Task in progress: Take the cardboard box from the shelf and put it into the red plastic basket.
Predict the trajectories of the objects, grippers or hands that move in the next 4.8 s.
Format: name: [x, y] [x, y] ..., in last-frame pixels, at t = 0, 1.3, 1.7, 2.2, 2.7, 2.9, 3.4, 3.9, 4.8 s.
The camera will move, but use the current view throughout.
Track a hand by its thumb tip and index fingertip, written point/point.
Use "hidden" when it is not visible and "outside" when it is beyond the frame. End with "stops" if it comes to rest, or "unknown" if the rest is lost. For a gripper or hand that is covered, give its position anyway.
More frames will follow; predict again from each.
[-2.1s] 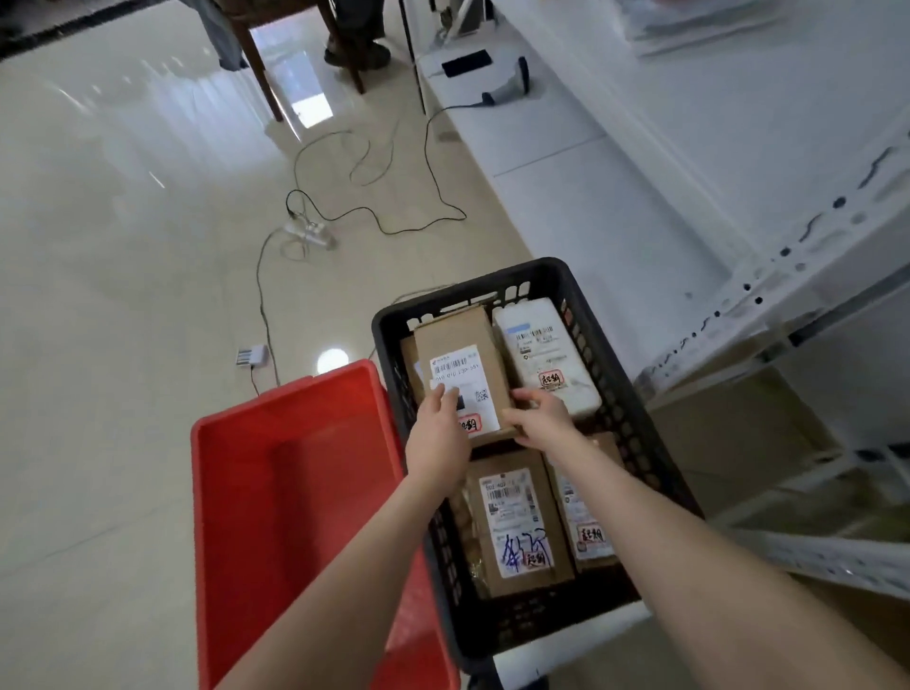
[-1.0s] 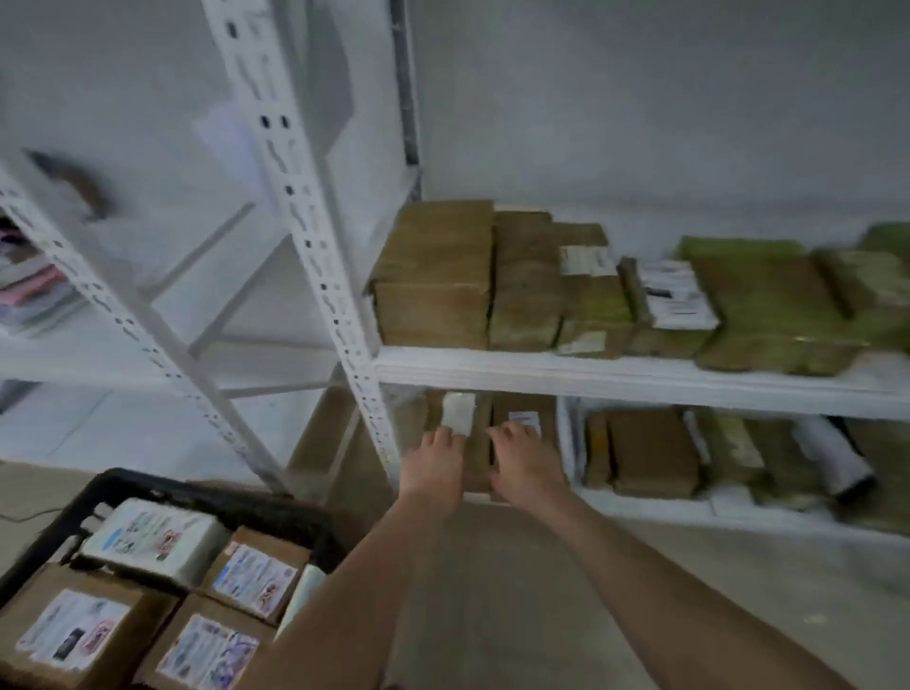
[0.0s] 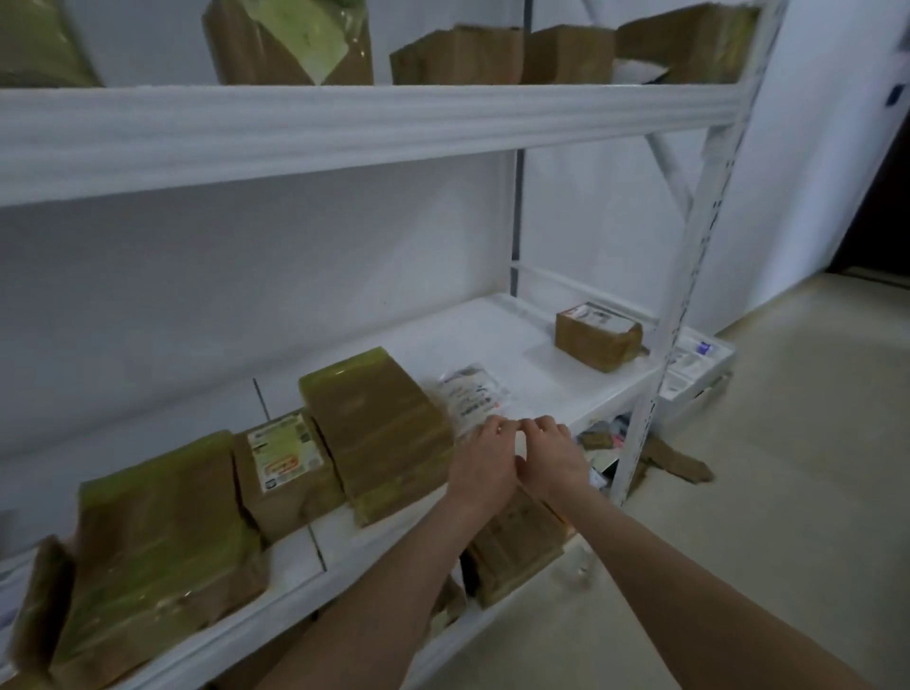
small white plastic mailer: [464, 401] [477, 393] [493, 390] [471, 397] [496, 389] [513, 378] stops
plastic mailer with yellow-edged label: [500, 390] [526, 369] [518, 335] [518, 357] [546, 367] [555, 361] stops
long flat yellow-taped cardboard box: [377, 431] [377, 431] [377, 431] [377, 431] [377, 431] [377, 431] [379, 426] [394, 437] [436, 402]
left hand: [509, 450]/[518, 418] [508, 421]/[472, 394] [491, 376]/[460, 372] [514, 372]/[493, 363] [504, 407]/[475, 387] [516, 396]/[489, 376] [385, 409]/[343, 385] [376, 436]/[326, 417] [433, 453]/[395, 401]
right hand: [513, 455]/[518, 422] [532, 415]/[528, 385] [533, 339]/[534, 339] [544, 336]/[534, 323] [549, 390]/[535, 384] [554, 378]/[537, 365] [419, 401]/[425, 387] [442, 438]/[438, 422] [514, 384]/[497, 385]

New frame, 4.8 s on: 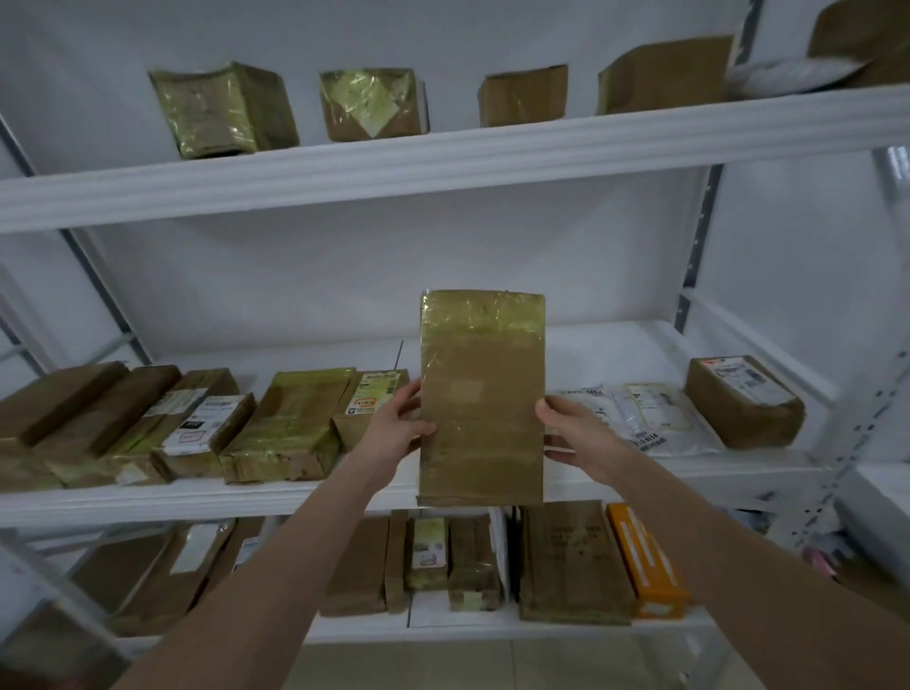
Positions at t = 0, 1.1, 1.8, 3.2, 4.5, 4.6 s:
long flat yellow-taped cardboard box: [482, 398] [495, 405] [491, 477] [493, 403] [9, 689] outside
left hand: [430, 431]/[424, 381] [434, 422]/[447, 390] [416, 422]/[413, 403] [434, 399]/[431, 389] outside outside
right hand: [533, 404]/[529, 401] [537, 400]/[534, 411] [539, 458]/[519, 429] [528, 449]/[534, 417] [99, 657]/[113, 628] [35, 689]/[56, 657]

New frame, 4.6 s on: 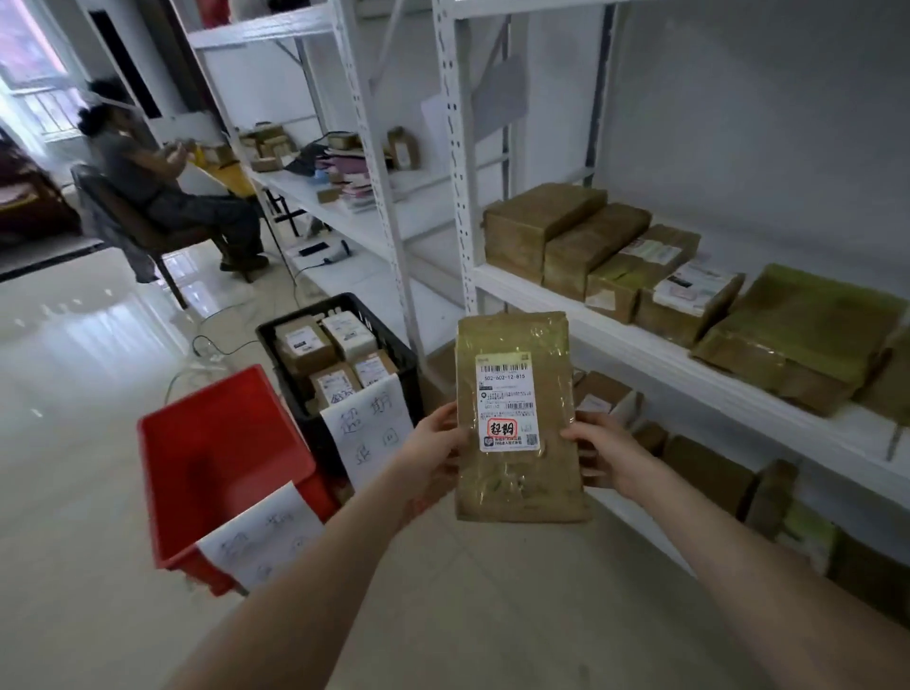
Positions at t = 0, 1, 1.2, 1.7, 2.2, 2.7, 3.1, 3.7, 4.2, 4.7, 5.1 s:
long flat yellow-taped cardboard box: [518, 417] [250, 345] [209, 359] [211, 404] [233, 413] [227, 392] [227, 392] hidden hidden hidden hidden
small cardboard box with yellow label: [893, 377] [893, 377] [893, 377] [893, 377] [893, 377] [893, 377] [893, 377] [893, 377] [893, 377] [893, 377] outside
left hand: [478, 437]/[469, 409] [234, 380]/[223, 368] [199, 396]/[190, 385] [220, 448]/[214, 447] [257, 477]/[244, 454] [246, 461]/[237, 432] [248, 391]/[251, 362] [382, 336]/[402, 316] [634, 438]/[682, 394] outside/[897, 324] outside
right hand: [556, 433]/[560, 418] [289, 359]/[294, 355] [245, 380]/[255, 368] [251, 465]/[241, 434] [273, 460]/[264, 451] [266, 446]/[254, 428] [268, 390]/[261, 365] [415, 353]/[425, 316] [697, 462]/[739, 421] outside outside

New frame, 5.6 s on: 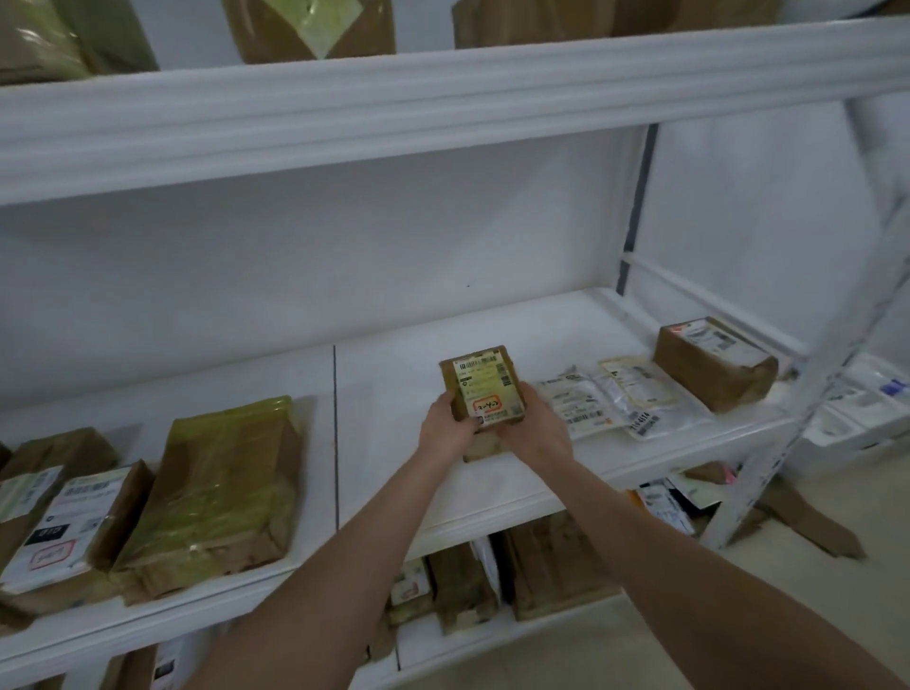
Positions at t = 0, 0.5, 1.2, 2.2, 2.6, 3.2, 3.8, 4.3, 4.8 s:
small cardboard box with yellow label: [483, 394] [505, 407] stops
wide yellow-taped cardboard box: [213, 494] [213, 494] [228, 474] [301, 420] [309, 397] [329, 411] [311, 438] [284, 410] [270, 439]
left hand: [482, 416]/[465, 392] [357, 452]/[356, 416] [170, 521]/[152, 512] [213, 426]/[226, 418] [172, 386]/[229, 400] [235, 466]/[247, 426] [227, 436]/[242, 435] [228, 442]/[223, 437] [157, 488]/[136, 468]
right hand: [491, 416]/[505, 393] [400, 424]/[412, 384] [309, 480]/[309, 468] [355, 416]/[377, 398] [392, 418]/[380, 375] [382, 412]/[391, 409] [379, 458]/[368, 406] [331, 461]/[347, 442] [333, 455]/[350, 432]

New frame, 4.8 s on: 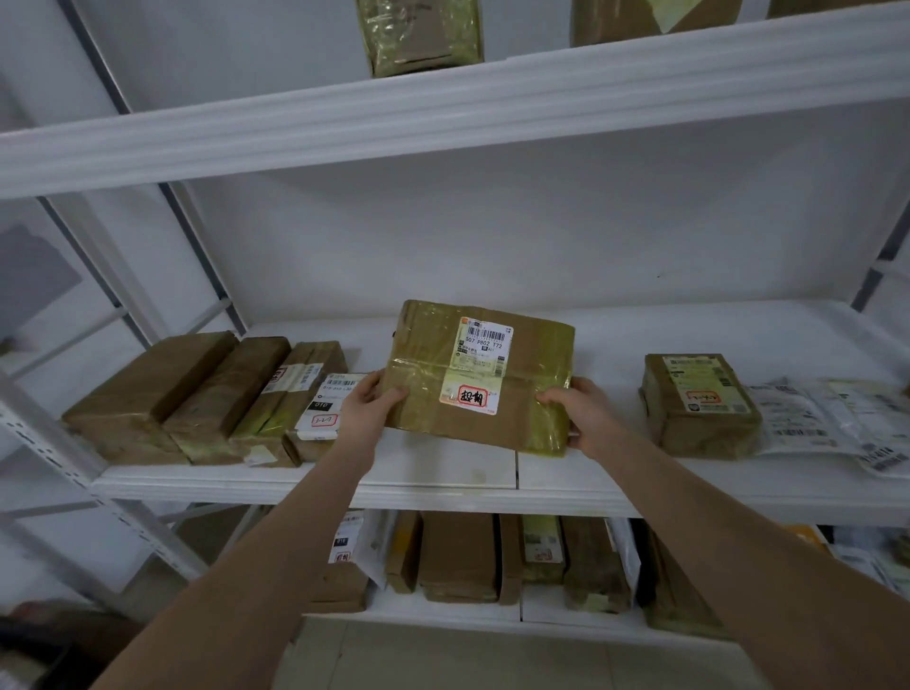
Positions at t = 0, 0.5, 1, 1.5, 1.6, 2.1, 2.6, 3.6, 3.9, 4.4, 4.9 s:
wide yellow-taped cardboard box: [479, 376] [409, 400] [121, 618] outside outside outside outside outside outside outside hidden
left hand: [406, 389]/[389, 372] [322, 427]/[315, 421] [32, 686]/outside outside outside outside outside outside outside outside outside
right hand: [536, 400]/[549, 384] [472, 394]/[487, 374] [250, 526]/[268, 502] outside outside outside outside outside outside outside outside/[12, 650]

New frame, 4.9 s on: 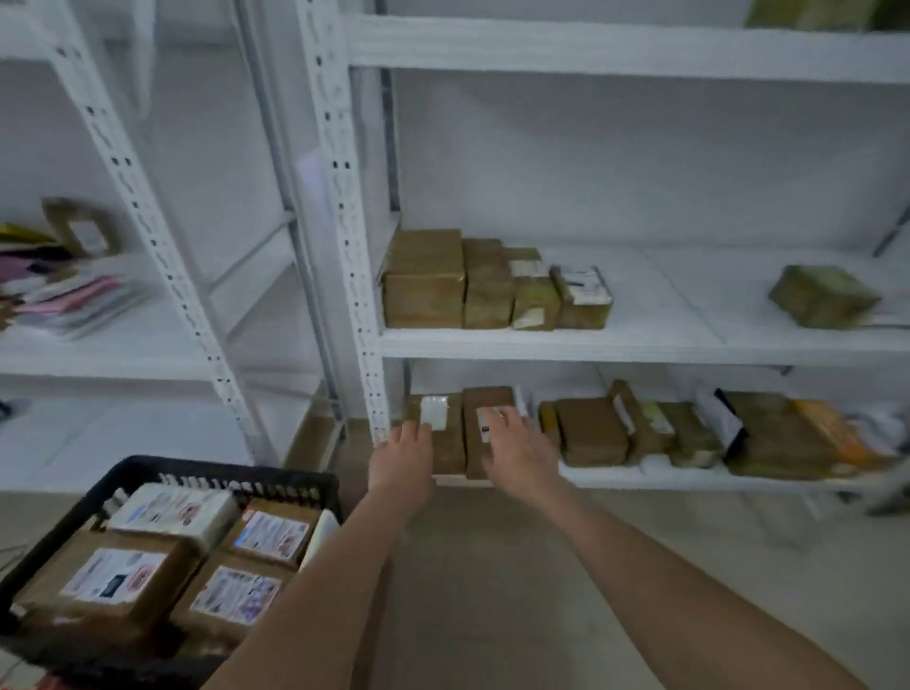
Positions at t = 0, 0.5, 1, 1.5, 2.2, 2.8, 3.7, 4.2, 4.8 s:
small cardboard box with white label: [582, 296] [582, 296] [584, 291] [676, 281] [740, 289] stops
long narrow cardboard box: [530, 289] [530, 289] [530, 289] [530, 289] [530, 289] [534, 270] [599, 302] [599, 306] [543, 337]
left hand: [422, 468]/[424, 426] [631, 368]/[627, 329] [590, 286]/[566, 271] [675, 288]/[664, 270] [674, 277]/[666, 260] [547, 273]/[541, 261] [555, 279]/[528, 278] [561, 292]/[548, 294] [514, 342]/[500, 344]
right hand: [487, 453]/[486, 405] [671, 367]/[677, 330] [598, 309]/[608, 291] [683, 287]/[696, 276] [693, 280]/[695, 263] [559, 297]/[551, 289] [658, 298]/[642, 277] [646, 290]/[654, 295] [592, 308]/[604, 310]

